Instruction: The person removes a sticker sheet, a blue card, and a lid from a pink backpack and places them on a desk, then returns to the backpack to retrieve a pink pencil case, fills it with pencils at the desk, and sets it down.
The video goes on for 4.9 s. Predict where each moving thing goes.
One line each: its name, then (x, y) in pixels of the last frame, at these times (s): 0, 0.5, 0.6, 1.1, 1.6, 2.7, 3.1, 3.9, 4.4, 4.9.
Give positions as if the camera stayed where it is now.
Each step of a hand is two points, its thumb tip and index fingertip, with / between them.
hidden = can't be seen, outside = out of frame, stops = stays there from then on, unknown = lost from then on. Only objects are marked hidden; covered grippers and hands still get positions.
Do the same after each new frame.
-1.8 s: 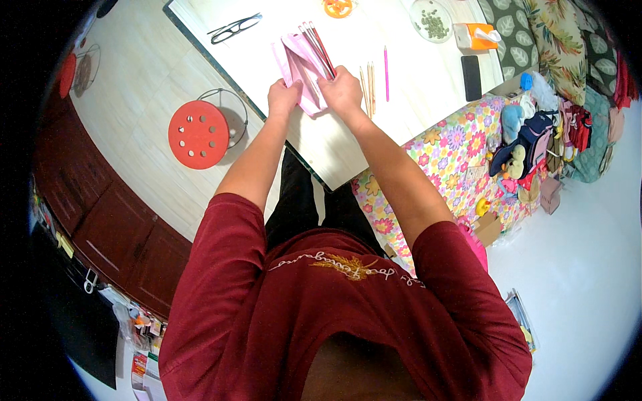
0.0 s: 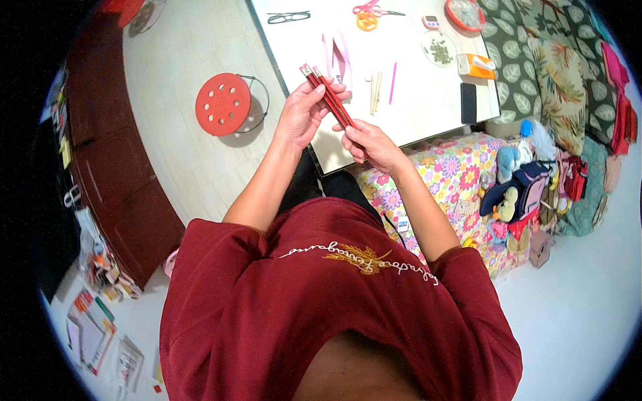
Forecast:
bunch of red pencils: (334, 104) (308, 171) (301, 178) (178, 249) (160, 289) (126, 259) (112, 250) (86, 227) (83, 233) (88, 266)
left hand: (321, 85)/(330, 77) (290, 169)/(297, 150) (279, 180)/(286, 163) (159, 252)/(159, 244) (155, 291)/(155, 286) (125, 280)/(124, 274) (115, 268)/(116, 258) (93, 237)/(96, 232) (90, 237)/(95, 234) (97, 265)/(100, 264)
right hand: (348, 129)/(335, 128) (334, 164)/(323, 172) (325, 164)/(314, 175) (206, 238)/(201, 232) (152, 273)/(157, 278) (120, 232)/(123, 230) (100, 228)/(102, 227) (77, 218)/(79, 219) (74, 232)/(77, 232) (83, 272)/(82, 269)

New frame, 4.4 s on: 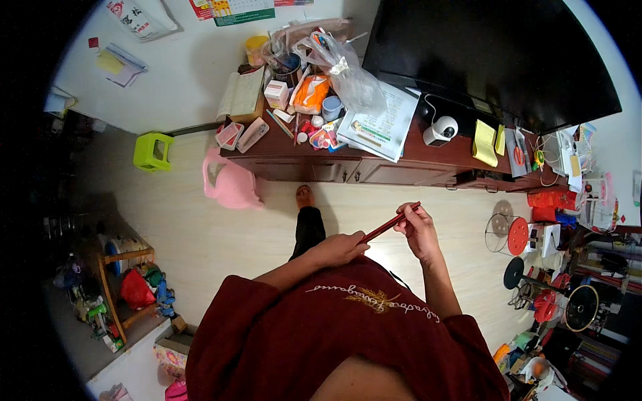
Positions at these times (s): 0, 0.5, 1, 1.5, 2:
bunch of red pencils: (387, 226) (335, 126) (311, 94) (344, 8) outside
left hand: (366, 247)/(360, 243) (319, 147)/(315, 146) (300, 117)/(301, 114) (295, 117)/(297, 117) (304, 103)/(305, 94)
right hand: (409, 207)/(403, 208) (339, 110)/(347, 108) (311, 76)/(317, 70) (356, 5)/(359, 1) outside

